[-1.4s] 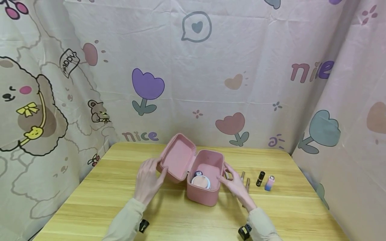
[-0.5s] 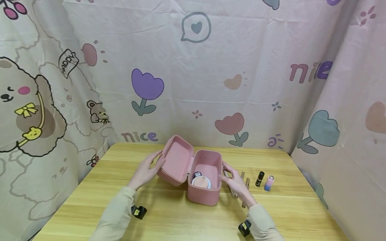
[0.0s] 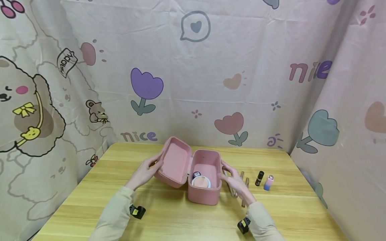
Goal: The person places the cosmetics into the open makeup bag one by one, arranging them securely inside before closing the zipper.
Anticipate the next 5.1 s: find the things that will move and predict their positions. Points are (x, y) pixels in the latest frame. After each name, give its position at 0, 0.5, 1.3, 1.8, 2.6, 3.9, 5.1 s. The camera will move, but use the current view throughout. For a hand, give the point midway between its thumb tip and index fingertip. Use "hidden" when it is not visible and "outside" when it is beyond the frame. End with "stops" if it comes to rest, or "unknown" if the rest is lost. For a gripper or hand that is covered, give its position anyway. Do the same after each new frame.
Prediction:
white makeup brush with dark tip: (230, 185) (230, 185) (230, 185) (230, 185) (229, 182) (226, 168) (210, 166)
right hand: (216, 169) (216, 168) (222, 167) (222, 173) (222, 178) (222, 164) (205, 164)

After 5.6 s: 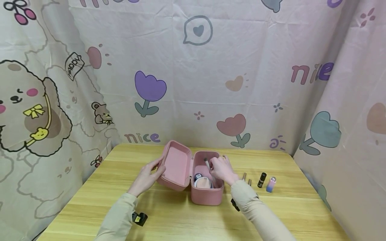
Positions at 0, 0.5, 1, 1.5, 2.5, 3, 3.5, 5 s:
brown cosmetic pencil: (250, 183) (250, 183) (250, 183) (250, 183) (250, 183) (250, 183) (247, 193) (245, 181)
right hand: (209, 172) (208, 175) (207, 169) (216, 166) (248, 186) (247, 193) (245, 193) (241, 179)

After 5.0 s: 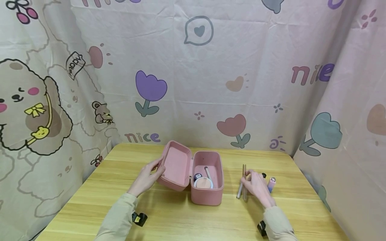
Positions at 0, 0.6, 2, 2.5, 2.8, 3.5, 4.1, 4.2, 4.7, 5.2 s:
brown cosmetic pencil: (245, 181) (239, 173) (219, 160) (215, 166) (214, 169) (215, 173) (215, 174) stops
right hand: (241, 179) (237, 171) (216, 157) (210, 161) (208, 164) (207, 166) (208, 166) (208, 166) (208, 163) (218, 160)

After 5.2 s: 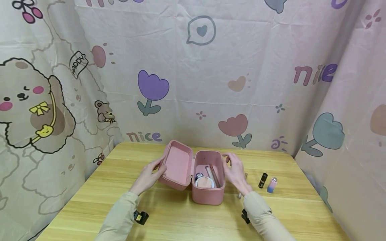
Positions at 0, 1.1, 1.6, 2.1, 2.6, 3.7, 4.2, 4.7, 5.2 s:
pale pink cosmetic pen with rose-gold cap: (243, 185) (243, 185) (242, 186) (243, 186) (243, 186) (240, 174) (238, 167) (235, 159) (228, 152)
right hand: (220, 160) (240, 173) (243, 185) (242, 185) (241, 185) (236, 174) (234, 167) (232, 158) (224, 151)

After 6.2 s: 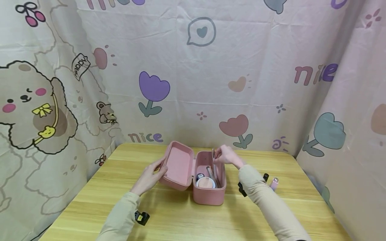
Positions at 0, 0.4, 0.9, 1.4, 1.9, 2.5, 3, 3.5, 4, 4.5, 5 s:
pale pink cosmetic pen with rose-gold cap: (215, 164) (214, 167) (213, 170) (208, 175) stops
right hand: (212, 163) (211, 168) (211, 171) (211, 168) (212, 163) (227, 164) (247, 167) (272, 169) (273, 174) (272, 180) (271, 181)

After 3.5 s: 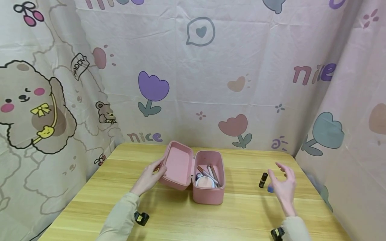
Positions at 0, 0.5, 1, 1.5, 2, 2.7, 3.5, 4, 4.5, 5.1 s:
small pink and blue bottle: (271, 186) (271, 186) (272, 185) (272, 184) (272, 184) (272, 175) (262, 162) (252, 158) (240, 156) (227, 153)
right hand: (271, 168) (272, 174) (271, 180) (270, 180) (270, 179) (271, 169) (262, 156) (250, 151) (238, 149) (225, 146)

